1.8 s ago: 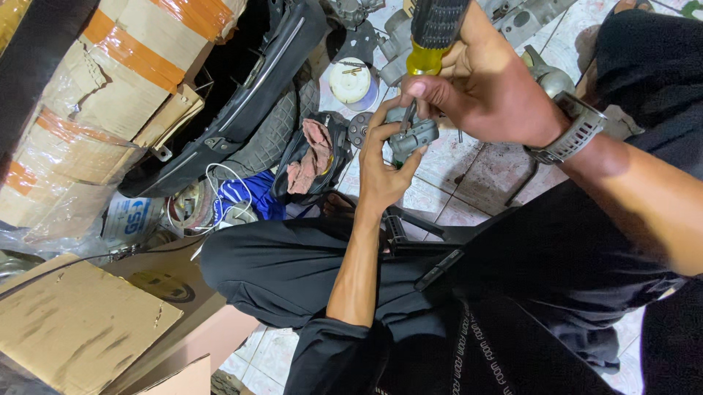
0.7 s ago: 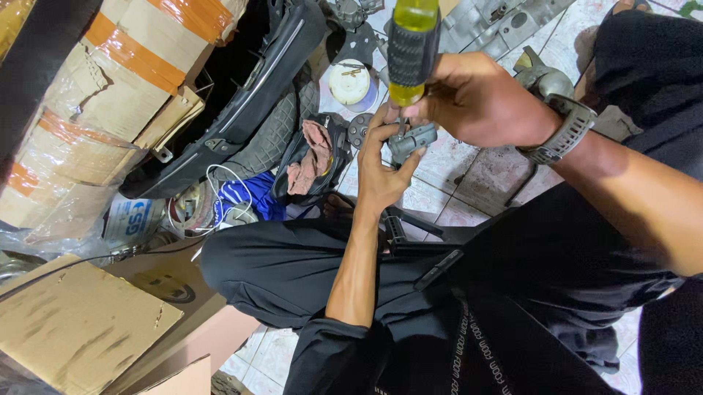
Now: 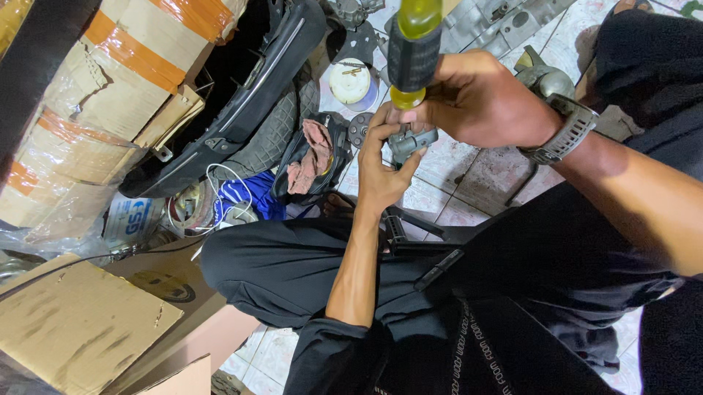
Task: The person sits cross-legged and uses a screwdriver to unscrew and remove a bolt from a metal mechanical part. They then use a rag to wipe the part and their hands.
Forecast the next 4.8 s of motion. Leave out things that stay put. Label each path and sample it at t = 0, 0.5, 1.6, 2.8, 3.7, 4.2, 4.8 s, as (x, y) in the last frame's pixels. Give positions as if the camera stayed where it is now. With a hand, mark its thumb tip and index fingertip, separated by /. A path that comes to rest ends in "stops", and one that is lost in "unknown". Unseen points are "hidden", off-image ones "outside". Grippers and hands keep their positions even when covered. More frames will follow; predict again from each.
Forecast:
yellow and black screwdriver: (410, 79) (416, 79) (414, 86) (423, 87) (419, 89) (414, 75) (409, 78)
right hand: (401, 125)/(392, 107) (403, 121)/(399, 113) (402, 118)/(401, 114) (401, 133)/(409, 113) (397, 127)/(406, 113) (413, 109)/(458, 123) (400, 105)/(410, 94)

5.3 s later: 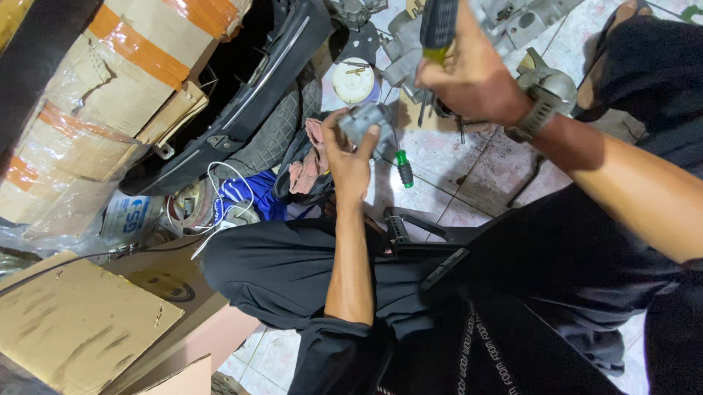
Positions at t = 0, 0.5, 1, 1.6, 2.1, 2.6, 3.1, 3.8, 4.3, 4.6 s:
yellow and black screwdriver: (437, 42) (379, 72) (347, 76) (339, 76) (402, 66) (473, 93) (450, 121) (416, 152) (430, 129) (516, 58)
gray metal carburetor: (364, 124) (330, 131) (326, 135) (325, 135) (345, 132) (380, 137) (384, 140) (380, 138) (386, 141) (386, 139)
left hand: (376, 132)/(348, 111) (313, 133)/(324, 118) (308, 138)/(315, 122) (308, 140)/(315, 124) (325, 136)/(326, 116) (358, 136)/(375, 120) (366, 143)/(371, 115) (370, 143)/(367, 117) (375, 143)/(381, 118) (366, 143)/(374, 118)
right hand: (423, 70)/(422, 27) (370, 88)/(377, 84) (353, 85)/(355, 68) (342, 86)/(345, 64) (382, 81)/(389, 87) (435, 118)/(433, 108) (433, 128)/(428, 116) (412, 153)/(405, 130) (410, 143)/(412, 109) (463, 66)/(492, 39)

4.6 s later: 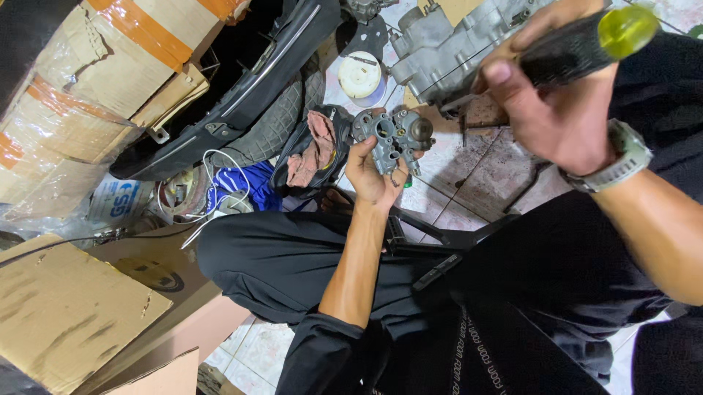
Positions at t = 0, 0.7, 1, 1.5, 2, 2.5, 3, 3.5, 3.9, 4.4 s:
yellow and black screwdriver: (544, 64) (506, 76) (495, 85) (450, 96) (438, 117) (435, 99) (444, 95) (438, 97) (451, 103) (445, 93)
gray metal carburetor: (393, 138) (399, 140) (400, 140) (406, 148) (407, 153) (412, 153) stops
left hand: (372, 141)/(382, 115) (377, 138)/(392, 113) (377, 139)/(390, 114) (384, 139)/(409, 120) (381, 139)/(406, 132) (388, 142)/(411, 126) (388, 144)/(418, 111) (387, 143)/(410, 125) (387, 143)/(408, 129) (390, 143)/(415, 126)
right hand: (487, 68)/(520, 43) (463, 103)/(499, 56) (452, 113)/(481, 71) (435, 119)/(423, 116) (421, 126)/(418, 126) (430, 125)/(421, 119) (428, 124)/(423, 121) (427, 126)/(420, 123) (422, 133)/(423, 124) (422, 129)/(439, 127)

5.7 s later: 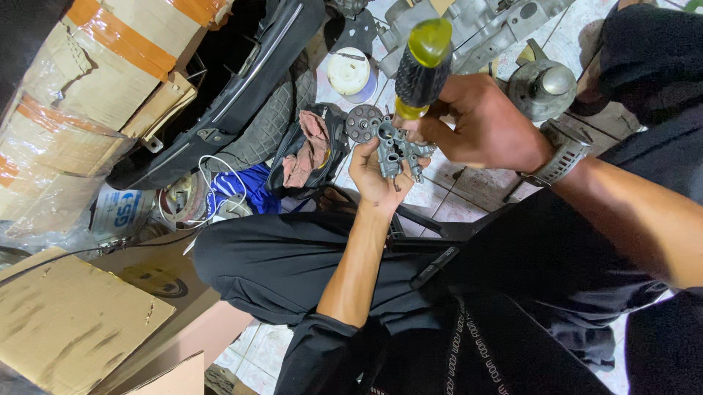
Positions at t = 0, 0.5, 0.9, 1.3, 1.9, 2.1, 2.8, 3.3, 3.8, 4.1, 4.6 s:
yellow and black screwdriver: (416, 90) (430, 97) (421, 83) (425, 78) (429, 85) (433, 86) (430, 99) (431, 92) (424, 110) (434, 115) (426, 89)
right hand: (404, 123)/(403, 115) (407, 121)/(402, 117) (411, 114)/(413, 117) (406, 116)/(414, 114) (404, 120)/(414, 114) (411, 118)/(408, 110) (406, 128)/(413, 114) (402, 129)/(415, 114) (412, 128)/(410, 116) (422, 134)/(407, 121) (409, 126)/(420, 101)

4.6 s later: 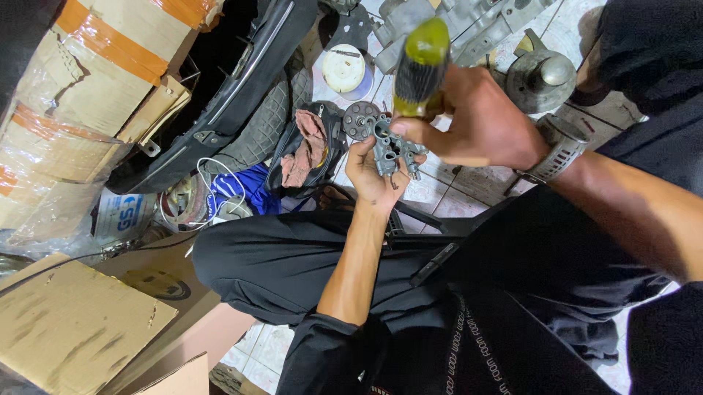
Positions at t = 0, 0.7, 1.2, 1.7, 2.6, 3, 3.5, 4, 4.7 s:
yellow and black screwdriver: (416, 86) (420, 72) (429, 84) (427, 77) (429, 79) (430, 90) (427, 76) (411, 93) (410, 127)
gray metal carburetor: (395, 146) (396, 145) (391, 142) (392, 140) (393, 142) (388, 143) (390, 138) (316, 130) (300, 135)
left hand: (373, 138)/(395, 122) (370, 138)/(397, 113) (368, 137)/(388, 118) (367, 135)/(391, 119) (368, 137)/(392, 119) (362, 141)/(387, 118) (362, 137)/(380, 120) (290, 137)/(298, 113) (270, 138)/(287, 121)
right hand: (401, 124)/(411, 98) (411, 101)/(405, 91) (405, 113)/(414, 97) (402, 111)/(410, 94) (409, 108)/(417, 96) (400, 113)/(409, 105) (402, 104)/(411, 98) (403, 99)/(401, 89) (411, 141)/(407, 138)

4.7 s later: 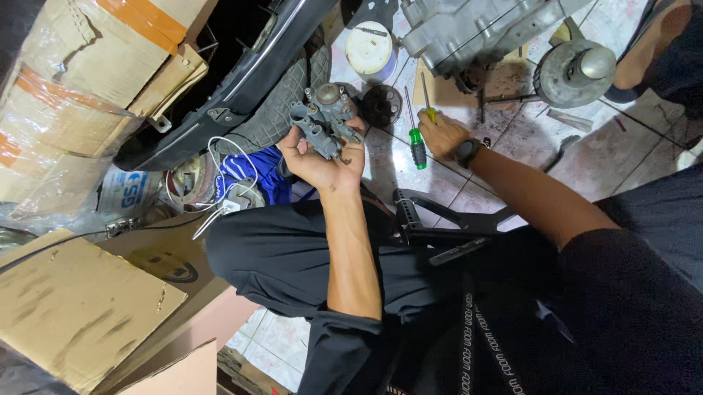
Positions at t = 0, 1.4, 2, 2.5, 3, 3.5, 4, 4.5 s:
yellow and black screwdriver: (432, 115) hidden (428, 130) stops
gray metal carburetor: (325, 117) (370, 104) (373, 66) (360, 54) stops
pink rag: (345, 133) (345, 133) (345, 133) (345, 133) (345, 133) (345, 133) (298, 117) (290, 128)
left hand: (295, 119)/(312, 102) (363, 90)/(359, 96) (337, 101)/(345, 104) (301, 113)/(309, 102) (269, 126)/(276, 114) (295, 111)/(294, 104) (307, 144)/(310, 133) (305, 150)/(295, 134)
right hand: (432, 130)/(427, 127) (383, 125)/(388, 82) (368, 84)/(385, 46) (356, 71)/(369, 39) (356, 66)/(370, 29) (355, 72)/(372, 28) (353, 145)/(334, 142) (346, 155)/(357, 160)

